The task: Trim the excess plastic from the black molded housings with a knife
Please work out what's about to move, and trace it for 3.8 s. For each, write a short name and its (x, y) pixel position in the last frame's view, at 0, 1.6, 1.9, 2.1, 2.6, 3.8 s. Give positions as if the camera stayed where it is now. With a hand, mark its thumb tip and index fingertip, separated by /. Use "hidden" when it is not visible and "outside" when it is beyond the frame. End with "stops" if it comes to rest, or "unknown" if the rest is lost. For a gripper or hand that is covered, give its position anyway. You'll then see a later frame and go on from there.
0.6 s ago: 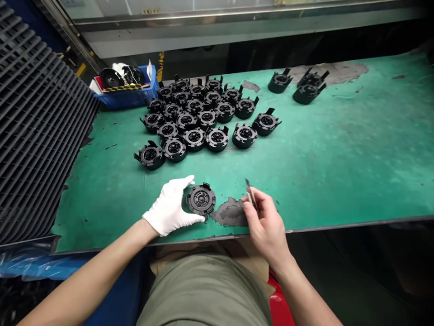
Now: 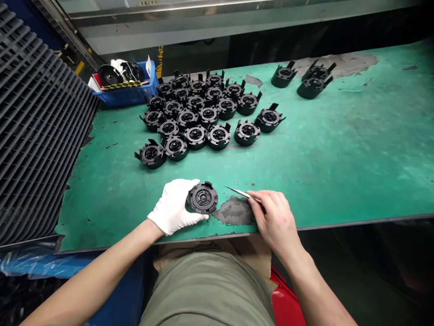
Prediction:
silver utility knife: (245, 195) (240, 201) (240, 198) (240, 196) (241, 193) (235, 184)
black molded housing: (203, 198) hidden (205, 194) (207, 191) stops
right hand: (251, 202)/(247, 195) (242, 209)/(246, 205) (246, 204)/(244, 202) (244, 200)/(242, 199) (246, 198)/(245, 196) (229, 185)/(227, 183)

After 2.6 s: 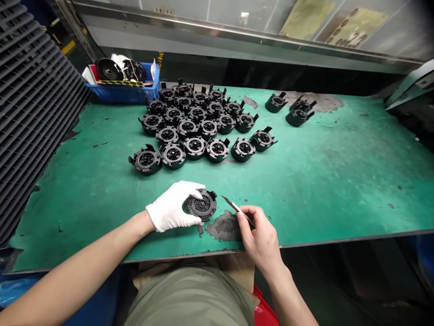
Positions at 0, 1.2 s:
silver utility knife: (237, 208) (231, 199)
left hand: (203, 222)/(200, 198) (205, 227)/(202, 187)
right hand: (241, 214)/(240, 212) (226, 200)/(223, 196)

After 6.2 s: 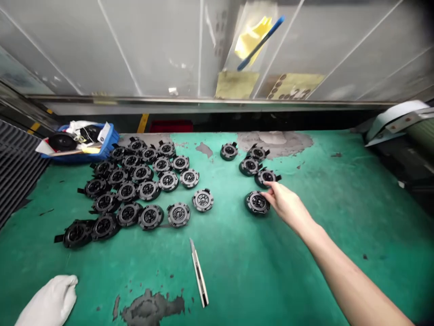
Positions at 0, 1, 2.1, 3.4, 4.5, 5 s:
silver utility knife: (199, 273) (196, 256) (184, 271) (141, 293) (131, 283) (131, 283)
black molded housing: (258, 203) (130, 278) (125, 290) (112, 291) (121, 280) (119, 282)
right hand: (260, 192)/(259, 187) (196, 276)/(205, 268) (181, 277)/(185, 275) (142, 307)/(141, 295) (134, 289)/(135, 282) (136, 286)/(138, 284)

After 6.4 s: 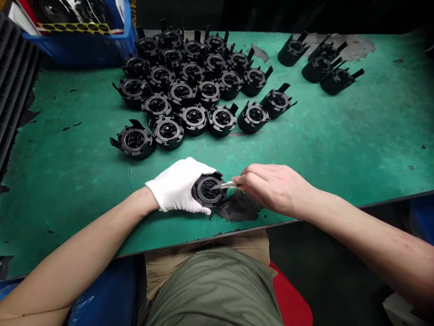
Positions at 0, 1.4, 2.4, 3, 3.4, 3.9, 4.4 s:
right hand: (240, 185)/(240, 184) (243, 191)/(236, 191) (237, 193)/(232, 190) (239, 192)/(233, 190) (242, 186)/(234, 182) (237, 194)/(231, 191) (236, 185)/(232, 187)

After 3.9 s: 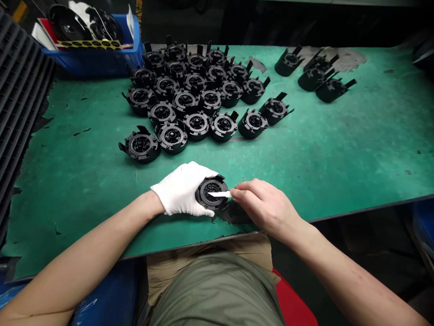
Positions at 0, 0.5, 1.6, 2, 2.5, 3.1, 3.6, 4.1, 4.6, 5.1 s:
silver utility knife: (226, 194) (225, 191) (236, 192) (234, 192) (229, 189) (230, 191) (228, 194) (231, 191) (230, 184) (228, 192)
right hand: (238, 197)/(232, 194) (238, 189)/(233, 190) (233, 198)/(229, 187) (236, 195)/(234, 189) (243, 188)/(241, 194) (234, 190)/(240, 193) (237, 192)/(227, 192) (233, 192)/(236, 191) (231, 185)/(244, 192) (230, 189)/(243, 195)

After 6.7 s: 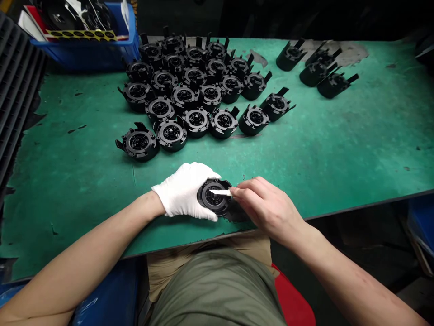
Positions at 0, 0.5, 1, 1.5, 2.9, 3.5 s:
left hand: (218, 221)/(218, 187) (217, 221)/(218, 186) (218, 218)/(216, 188) (217, 219)/(216, 188) (212, 213)/(219, 166) (212, 212)/(218, 160)

